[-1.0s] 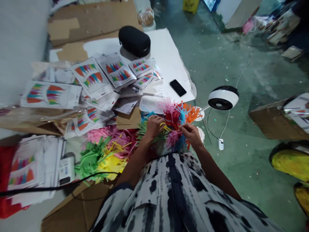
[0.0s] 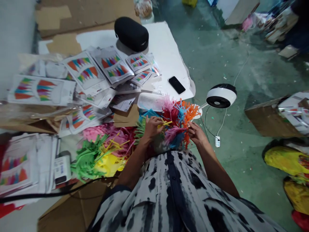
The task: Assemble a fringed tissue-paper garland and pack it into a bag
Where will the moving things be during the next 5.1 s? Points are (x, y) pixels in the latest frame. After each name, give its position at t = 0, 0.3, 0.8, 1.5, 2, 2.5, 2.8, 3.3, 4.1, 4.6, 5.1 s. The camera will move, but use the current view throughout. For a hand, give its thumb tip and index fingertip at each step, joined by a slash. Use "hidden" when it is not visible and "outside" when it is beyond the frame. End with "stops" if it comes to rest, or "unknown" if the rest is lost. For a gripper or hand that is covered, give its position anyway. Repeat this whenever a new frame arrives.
yellow paper tassel: (163, 125) (166, 125) (169, 135) (170, 134) (169, 136) (169, 137) (170, 137) (170, 137) (168, 133) (170, 129) (171, 131)
left hand: (164, 126)/(164, 126) (172, 125)/(172, 125) (173, 123)/(172, 125) (171, 124)/(171, 122) (169, 123)/(171, 122) (169, 123)/(171, 122) (170, 123)/(172, 121) (170, 124)/(172, 122) (170, 124)/(170, 127) (173, 128)/(173, 130) (176, 132)/(177, 131)
right hand: (189, 122)/(190, 125) (175, 126)/(175, 127) (169, 132)/(170, 133) (169, 132)/(169, 133) (168, 133)/(168, 134) (171, 133)/(171, 135) (171, 133)/(171, 135) (171, 133)/(172, 135) (172, 127)/(172, 130) (172, 127)/(174, 132) (177, 127)/(177, 127)

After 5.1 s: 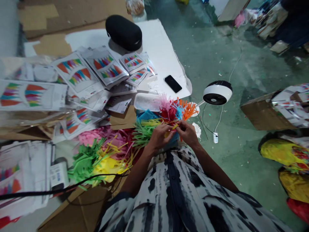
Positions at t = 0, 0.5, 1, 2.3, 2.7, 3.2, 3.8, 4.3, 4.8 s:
multicolored tassel garland on string: (173, 140) (173, 139) (173, 138) (175, 133) (172, 143) (166, 154) (164, 158) (164, 156) (170, 143)
yellow paper tassel: (169, 131) (169, 132) hidden (170, 135) (167, 144) (162, 159) (161, 166) (160, 164) hidden
light green paper tassel: (143, 132) (143, 132) (143, 132) (153, 129) (169, 139) (179, 149) (181, 151) (178, 149) (172, 136)
left hand: (174, 132)/(175, 131) (172, 123)/(173, 124) (176, 130)/(175, 124) (156, 133)/(156, 132) (173, 124)/(174, 119) (173, 121)/(175, 119) (172, 121)/(175, 120) (177, 127)/(176, 127) (170, 121)/(172, 122)
right hand: (175, 127)/(175, 127) (172, 129)/(172, 128) (176, 126)/(177, 127) (182, 127)/(183, 129) (171, 131)/(170, 132) (177, 132)/(178, 136) (178, 132)/(178, 137) (176, 132)/(175, 135) (174, 129)/(174, 130)

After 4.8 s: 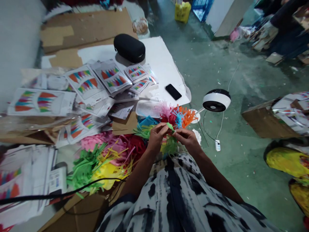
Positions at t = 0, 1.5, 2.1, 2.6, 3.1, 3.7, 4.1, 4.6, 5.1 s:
multicolored tassel garland on string: (169, 148) (171, 144) (174, 143) (173, 144) (175, 141) (175, 155) (175, 153) (177, 145) (177, 141)
light green paper tassel: (170, 140) (169, 134) (173, 135) (171, 137) (173, 139) (183, 144) hidden hidden hidden
left hand: (169, 126)/(171, 128) (172, 127)/(172, 131) (175, 134)/(178, 130) (171, 128)/(173, 129) (182, 137)/(182, 128) (189, 151)/(190, 143) (182, 152)/(178, 153) (189, 125)/(188, 128) (187, 114)/(186, 115)
right hand: (174, 134)/(174, 136) (173, 131)/(174, 135) (176, 131)/(177, 136) (175, 133)/(175, 134) (183, 129)/(182, 131) (190, 135)/(189, 137) (190, 144)/(188, 145) (191, 136)/(189, 140) (193, 129)/(190, 131)

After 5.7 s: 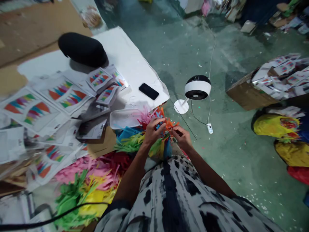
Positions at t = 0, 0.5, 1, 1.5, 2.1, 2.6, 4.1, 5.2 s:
multicolored tassel garland on string: (161, 148) (159, 152) (160, 152) (160, 153) (164, 151) (165, 151) (168, 152) (163, 143)
orange paper tassel: (167, 126) (162, 137) (162, 138) (162, 137) (167, 133) (166, 138) (166, 149) (160, 139)
left hand: (167, 125)/(168, 122) (167, 128)/(168, 128) (168, 128)/(170, 130) (169, 128)/(167, 129) (172, 129)/(171, 130) (172, 131)/(171, 135) (178, 137)/(176, 134) (166, 122)/(164, 123)
right hand: (171, 131)/(170, 133) (169, 134)/(170, 137) (171, 136)/(170, 138) (167, 137)/(168, 139) (171, 131)/(173, 134) (173, 131)/(175, 136) (175, 134)/(175, 134) (175, 137)/(177, 138)

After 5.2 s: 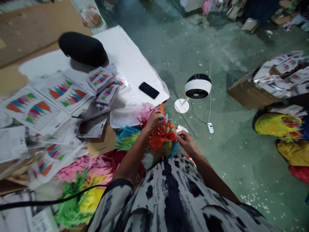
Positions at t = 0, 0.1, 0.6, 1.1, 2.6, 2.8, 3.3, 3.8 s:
light blue paper tassel: (161, 119) (164, 119) (169, 127) (168, 132) (167, 134) (166, 133) stops
left hand: (166, 121)/(164, 122) (166, 119)/(163, 121) (172, 123)/(169, 122) (165, 115)/(167, 113) (168, 124)/(167, 124) (168, 126)/(167, 125) (166, 125)/(165, 123) (166, 127)/(163, 126)
right hand: (175, 135)/(177, 137) (175, 134)/(177, 136) (173, 127)/(173, 128) (172, 126)/(174, 128) (170, 130)/(171, 130) stops

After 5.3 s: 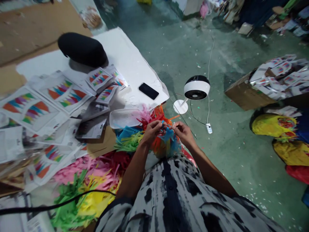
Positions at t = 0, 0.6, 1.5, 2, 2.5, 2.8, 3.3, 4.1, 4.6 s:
red paper tassel: (146, 119) (146, 119) (146, 119) (146, 119) (146, 119) (149, 121) (143, 119) (156, 134) (157, 132)
left hand: (164, 124)/(164, 125) (164, 125)/(163, 125) (170, 131)/(164, 128) (175, 136)/(169, 133) (168, 133)/(168, 133) (154, 125)/(155, 120) (140, 114)/(141, 116) (165, 122)/(167, 121) (165, 126)/(166, 122)
right hand: (172, 126)/(174, 129) (168, 128)/(171, 132) (169, 130)/(170, 127) (175, 127)/(175, 130) (178, 126)/(178, 130) (175, 128)/(176, 132) (168, 130)/(168, 132) (165, 132)/(166, 135) (166, 132)/(166, 134)

